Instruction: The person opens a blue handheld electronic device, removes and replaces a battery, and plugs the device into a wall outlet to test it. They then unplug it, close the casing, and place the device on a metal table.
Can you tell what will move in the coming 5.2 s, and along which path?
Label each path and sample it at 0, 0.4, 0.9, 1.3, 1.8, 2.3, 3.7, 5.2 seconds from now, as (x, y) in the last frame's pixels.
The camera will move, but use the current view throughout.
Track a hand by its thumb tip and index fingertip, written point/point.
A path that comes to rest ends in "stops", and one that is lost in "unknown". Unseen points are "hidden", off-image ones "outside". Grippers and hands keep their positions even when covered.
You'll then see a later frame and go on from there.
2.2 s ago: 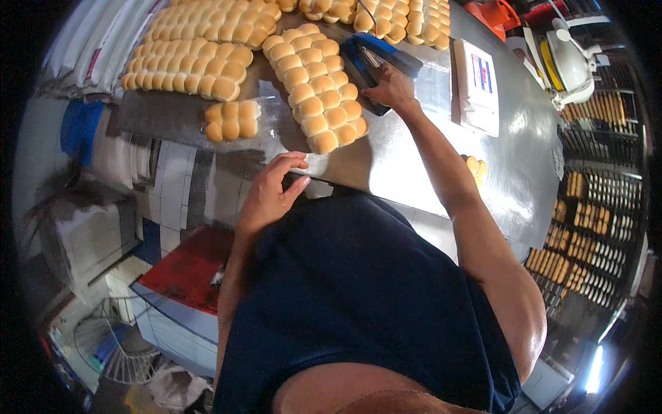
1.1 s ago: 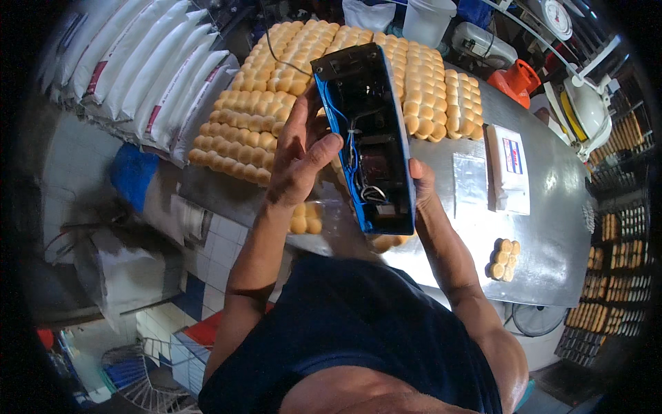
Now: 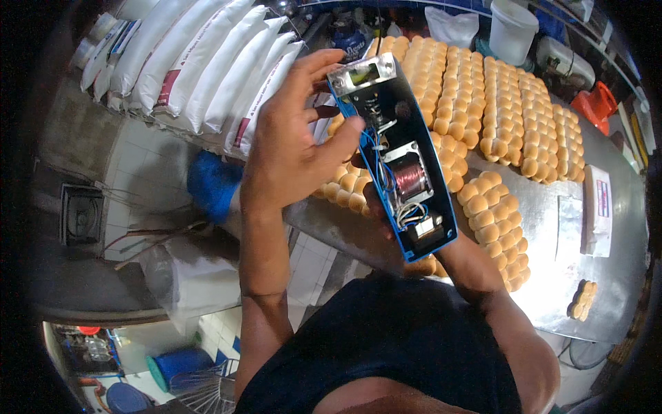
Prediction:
blue heat sealer: (393, 157) (370, 159) (372, 161) (367, 162) (365, 166) (374, 173) (365, 178) (363, 171)
left hand: (359, 120)/(342, 60) (328, 135)/(322, 100) (331, 141)/(342, 131) (327, 142)/(334, 132) (330, 154)/(333, 143) (340, 157)/(340, 127) (339, 133)/(336, 104) (338, 111)/(332, 88)
right hand: (416, 146)/(361, 157) (399, 145)/(351, 162) (401, 150)/(353, 164) (398, 155)/(353, 165) (399, 164)/(353, 173) (410, 175)/(358, 177) (395, 174)/(353, 182) (393, 140)/(354, 147)

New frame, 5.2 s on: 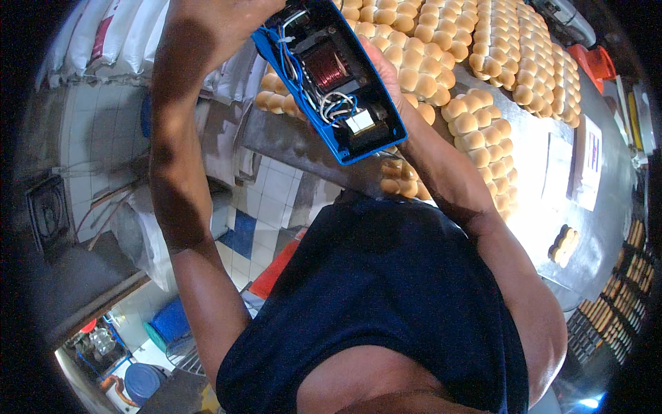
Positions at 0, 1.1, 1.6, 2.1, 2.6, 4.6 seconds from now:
blue heat sealer: (329, 75) (318, 32) (318, 33) (318, 40) (329, 45) (308, 52)
left hand: outside (334, 136)/(311, 92) (329, 136)/(323, 92) (327, 140)/(325, 92) (249, 0)/outside outside
right hand: (369, 37)/(316, 47) (372, 10)/(308, 18) (375, 10)/(304, 20) (374, 17)/(308, 26) (384, 38)/(322, 42) (340, 13)/(292, 34)

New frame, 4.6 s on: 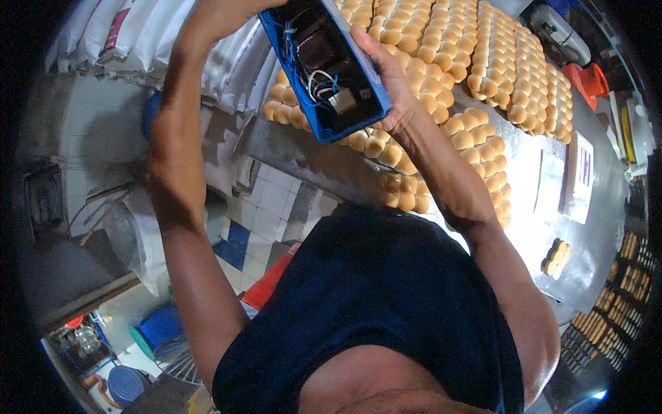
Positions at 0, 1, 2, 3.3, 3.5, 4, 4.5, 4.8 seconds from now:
blue heat sealer: (325, 64) (314, 69) (473, 48) (529, 350) (524, 365) (524, 399) (536, 399) (559, 389)
black power plug with cord: hidden hidden hidden (571, 318) (561, 338) (550, 366) (553, 361) (557, 358)
left hand: outside (276, 21)/(277, 11) unknown
right hand: (359, 30)/(312, 46) (335, 42)/(311, 62) (519, 80)/(460, 50) (521, 370)/(528, 341) (515, 383)/(525, 357) (516, 409)/(530, 392) (531, 407)/(540, 395) (553, 397)/(562, 381)

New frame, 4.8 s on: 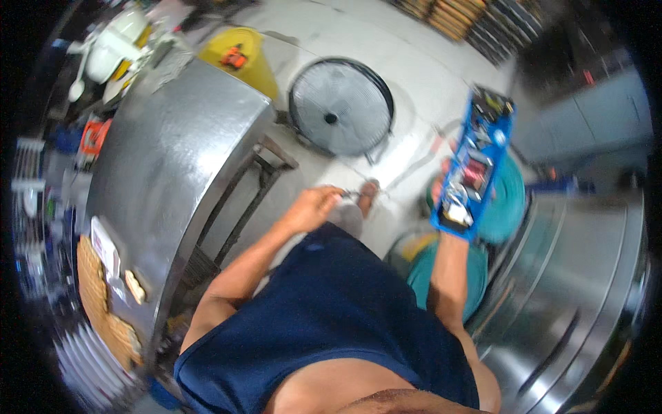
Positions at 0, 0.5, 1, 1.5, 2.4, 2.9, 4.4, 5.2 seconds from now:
blue heat sealer: (474, 164) (518, 74) outside outside outside outside outside outside
black power plug with cord: (343, 194) (434, 58) (406, 25) outside outside outside hidden outside
left hand: (339, 197)/(340, 192) (429, 62)/(425, 61) (406, 31)/(400, 33) outside outside outside (129, 9)/(127, 12) outside
right hand: (498, 192)/(453, 145) (530, 81)/(505, 65) outside outside outside outside outside outside

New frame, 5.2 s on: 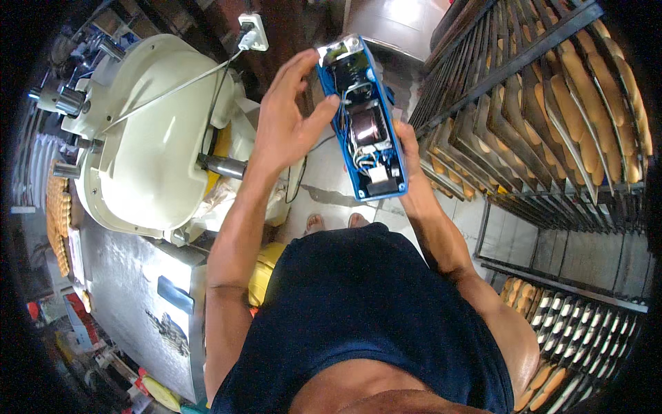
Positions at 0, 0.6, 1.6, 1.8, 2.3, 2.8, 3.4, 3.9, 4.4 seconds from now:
blue heat sealer: (364, 119) (352, 138) (337, 128) (347, 134) (351, 143) (369, 164) (372, 157) (352, 163) (346, 157)
left hand: (334, 102)/(316, 57) (327, 77)/(312, 54) (312, 81)/(301, 64) (313, 85)/(303, 65) (312, 84)/(300, 62) (299, 109)/(300, 83) (297, 106)/(294, 74) (303, 107)/(295, 75) (298, 102)/(290, 78)
right hand: (401, 117)/(357, 116) (384, 122)/(348, 121) (364, 111)/(334, 119) (365, 120)/(341, 126) (383, 135)/(346, 137) (394, 140)/(349, 158) (406, 138)/(357, 149) (389, 141)/(349, 141) (380, 139)/(340, 144)

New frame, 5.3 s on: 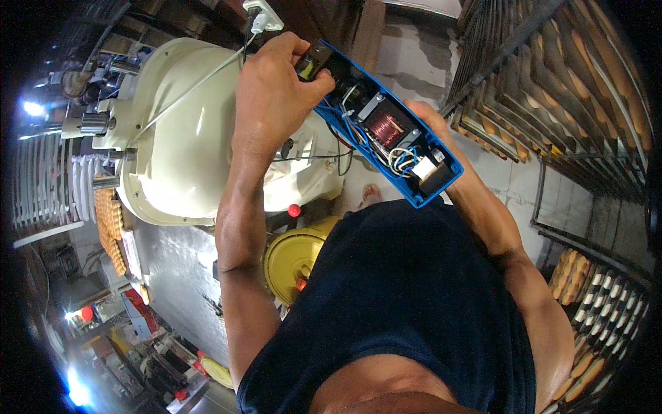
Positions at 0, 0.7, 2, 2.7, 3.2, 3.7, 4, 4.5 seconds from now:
blue heat sealer: (381, 124) (377, 123) (374, 122) (393, 127) (398, 121) (410, 125) (411, 120) (401, 121)
left hand: (323, 73)/(306, 56) (319, 71)/(304, 51) (329, 78)/(313, 61) (343, 72)/(325, 50) (345, 67)/(329, 46) (361, 66)/(345, 40) (354, 63)/(339, 34) (349, 67)/(334, 39)
right hand: (409, 100)/(374, 110) (405, 99)/(370, 110) (402, 95)/(373, 110) (424, 107)/(390, 111) (420, 95)/(376, 115) (431, 102)/(399, 113) (443, 98)/(398, 107) (426, 101)/(378, 114)

